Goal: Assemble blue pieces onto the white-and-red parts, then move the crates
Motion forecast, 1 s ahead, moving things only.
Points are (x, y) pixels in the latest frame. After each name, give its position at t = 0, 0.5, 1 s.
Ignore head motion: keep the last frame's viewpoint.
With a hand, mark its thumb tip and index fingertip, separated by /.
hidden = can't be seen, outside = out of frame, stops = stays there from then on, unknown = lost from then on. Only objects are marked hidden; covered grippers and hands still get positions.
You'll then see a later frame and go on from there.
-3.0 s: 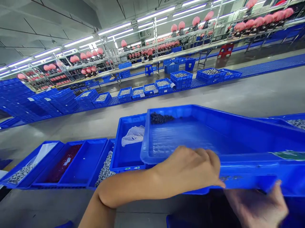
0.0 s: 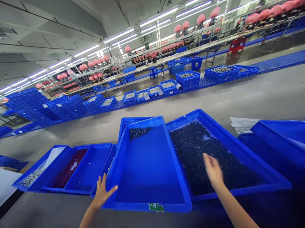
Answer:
blue crate with a few dark pieces: (147, 163) (145, 163) (138, 152)
left hand: (116, 186)/(106, 176) (113, 173)/(110, 176) (110, 161)/(105, 163)
right hand: (203, 159)/(209, 161) (175, 161)/(178, 159) (158, 152)/(160, 148)

